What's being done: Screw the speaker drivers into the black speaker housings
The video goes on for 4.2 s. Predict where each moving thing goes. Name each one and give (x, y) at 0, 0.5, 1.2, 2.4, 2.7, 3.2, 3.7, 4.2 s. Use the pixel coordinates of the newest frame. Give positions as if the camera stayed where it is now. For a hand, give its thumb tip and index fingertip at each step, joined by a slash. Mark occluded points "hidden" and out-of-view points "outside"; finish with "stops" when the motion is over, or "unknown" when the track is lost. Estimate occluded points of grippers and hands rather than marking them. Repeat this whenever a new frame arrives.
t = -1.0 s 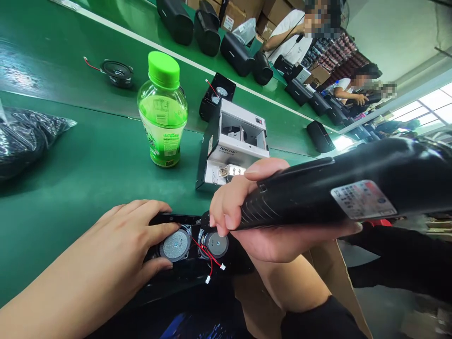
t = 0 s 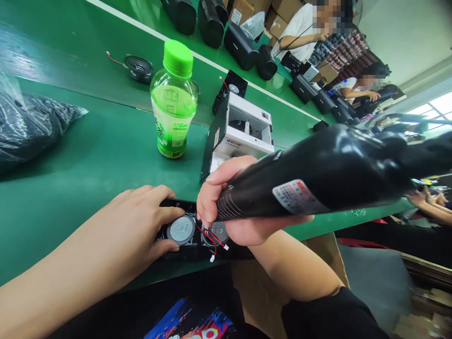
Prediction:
black electric screwdriver: (297, 184) (323, 168) (373, 128) (286, 284) hidden hidden hidden (391, 110)
black speaker housing: (198, 234) (194, 234) (195, 232) (199, 237) (199, 237) (199, 236) (190, 240) (202, 237)
left hand: (170, 241)/(185, 222) (171, 237)/(181, 222) (168, 236)/(176, 223) (170, 239)/(183, 225) (170, 239)/(182, 227) (168, 239)/(180, 224) (157, 254)/(144, 189) (171, 252)/(157, 191)
right hand: (336, 219)/(214, 181) (441, 191)/(275, 137) unknown

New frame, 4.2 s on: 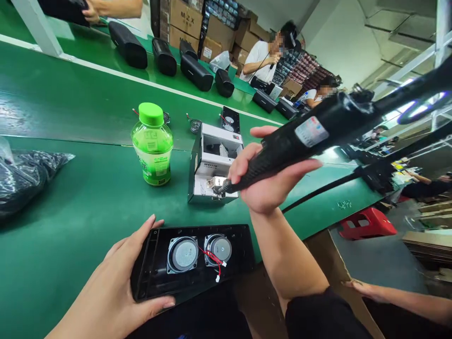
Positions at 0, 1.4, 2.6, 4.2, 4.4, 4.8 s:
black electric screwdriver: (293, 143) (194, 217) (385, 198) hidden hidden (187, 234)
left hand: (166, 282)/(147, 221) (184, 295)/(157, 221) (164, 241)/(170, 253) unknown
right hand: (335, 154)/(249, 139) (223, 247)/(151, 209) unknown

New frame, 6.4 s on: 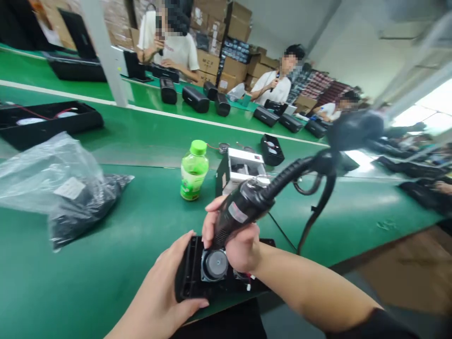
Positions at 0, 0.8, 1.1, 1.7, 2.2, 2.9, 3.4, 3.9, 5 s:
black electric screwdriver: (237, 212) (315, 170) (358, 203) (230, 324) (215, 306) hidden hidden (225, 303) (292, 259)
black speaker housing: (226, 268) (227, 269) (228, 267) (231, 265) (228, 263) (230, 266) (227, 265) (227, 264) (218, 264)
left hand: (197, 290)/(191, 236) (194, 287)/(185, 235) (198, 288)/(189, 233) (206, 294)/(195, 232) (210, 297)/(198, 231) (211, 298)/(198, 230) (210, 296)/(195, 232) (212, 298)/(196, 233) (197, 285)/(190, 231)
right hand: (261, 239)/(213, 212) (363, 186)/(277, 166) (419, 202)/(312, 179) (253, 298)/(199, 324) (238, 282)/(198, 293) unknown

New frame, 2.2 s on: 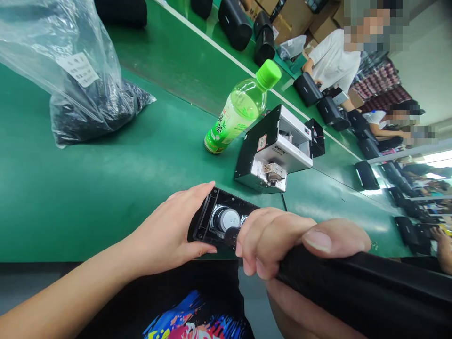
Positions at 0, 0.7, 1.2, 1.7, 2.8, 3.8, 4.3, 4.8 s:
black electric screwdriver: hidden hidden hidden (291, 269) outside (328, 174) (314, 169) (326, 158)
black speaker housing: (237, 224) (238, 227) (238, 225) (238, 225) (222, 221) hidden hidden (234, 59)
left hand: (209, 245)/(214, 185) (210, 246)/(215, 184) (209, 244)/(215, 184) (210, 246)/(216, 185) (197, 232)/(205, 182) unknown

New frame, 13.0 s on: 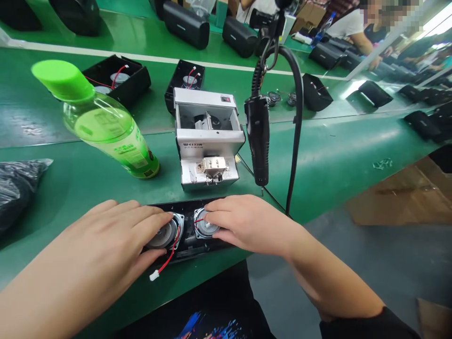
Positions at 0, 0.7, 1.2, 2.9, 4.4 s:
black electric screwdriver: (258, 139) (258, 139) (258, 139) hidden (289, 103)
black speaker housing: (185, 232) (187, 233) (188, 233) (195, 228) (188, 228)
round speaker driver with wires: (164, 232) (168, 232) (169, 231) (173, 230) hidden
left hand: (157, 239)/(164, 226) (157, 248)/(170, 225) (158, 244)/(172, 226) (169, 240)/(169, 234) (191, 234)/(199, 219)

